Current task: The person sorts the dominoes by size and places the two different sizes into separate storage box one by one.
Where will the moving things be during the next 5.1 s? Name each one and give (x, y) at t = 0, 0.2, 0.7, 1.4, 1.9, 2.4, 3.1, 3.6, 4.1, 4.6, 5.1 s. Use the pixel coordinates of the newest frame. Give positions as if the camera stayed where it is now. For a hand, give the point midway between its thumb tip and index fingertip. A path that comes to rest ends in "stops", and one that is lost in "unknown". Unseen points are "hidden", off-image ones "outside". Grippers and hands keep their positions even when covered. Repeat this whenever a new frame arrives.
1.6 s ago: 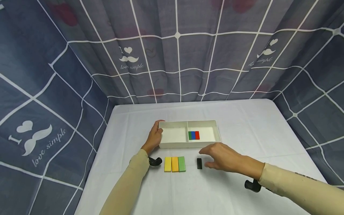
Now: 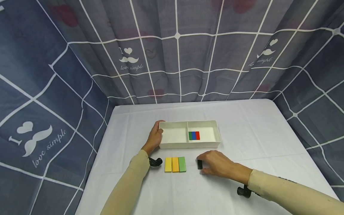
small black domino: (200, 164) (200, 164) (200, 164) (201, 161) (200, 158) (201, 152) (202, 136) (205, 131) (206, 131) (204, 134) (203, 135)
right hand: (199, 168) (199, 168) (200, 167) (201, 163) (200, 160) (200, 155) (202, 138) (205, 134) (205, 134) (203, 135) (202, 137)

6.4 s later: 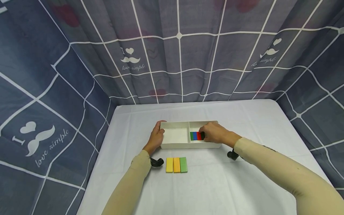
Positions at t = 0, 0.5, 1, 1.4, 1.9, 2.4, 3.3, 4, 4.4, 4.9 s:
left hand: (163, 125) (163, 126) (162, 124) (155, 118) (159, 117) (172, 129) (172, 163) (166, 167) stops
right hand: (202, 138) (200, 134) (202, 124) (206, 117) (211, 114) (214, 114) (211, 119) stops

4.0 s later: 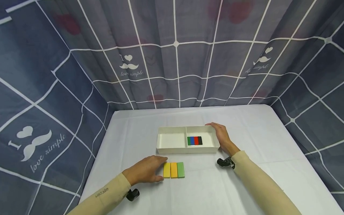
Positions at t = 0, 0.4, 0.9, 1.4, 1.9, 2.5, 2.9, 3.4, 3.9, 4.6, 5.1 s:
large yellow domino: (167, 170) (167, 170) (167, 169) (167, 169) (165, 159) (167, 141) (174, 135) (180, 137) (183, 138) stops
left hand: (164, 171) (163, 174) (164, 173) (164, 173) (163, 163) (164, 145) (172, 138) (178, 140) (181, 142) stops

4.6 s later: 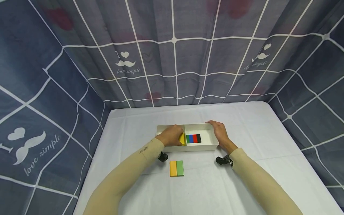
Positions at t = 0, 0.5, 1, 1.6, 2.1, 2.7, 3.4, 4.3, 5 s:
large orange domino: (173, 168) (173, 168) (173, 168) (173, 168) (173, 168) (173, 168) (174, 169) (175, 159) (170, 141)
left hand: (180, 143) (180, 142) (178, 139) (179, 144) (178, 157) (171, 171) (170, 175) (171, 165) (167, 145)

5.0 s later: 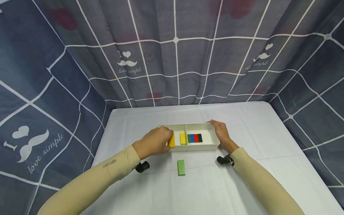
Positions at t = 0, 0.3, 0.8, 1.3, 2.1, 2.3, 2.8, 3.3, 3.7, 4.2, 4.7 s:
large orange domino: (171, 140) (172, 137) (176, 134) (179, 135) (179, 138) stops
left hand: (169, 145) (169, 141) (173, 139) (176, 139) (176, 141) (176, 141) (176, 141) (177, 142) (177, 140) (179, 138) (181, 144)

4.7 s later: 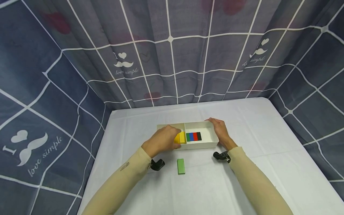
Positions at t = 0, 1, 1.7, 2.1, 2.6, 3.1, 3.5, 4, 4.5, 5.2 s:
large light green domino: (181, 167) (181, 167) (182, 168) (183, 168) (181, 163) (174, 142) (170, 134) (170, 136) stops
left hand: (179, 143) (181, 168) (179, 172) (180, 172) (179, 168) (172, 145) (170, 137) (169, 139) (169, 140) (171, 141)

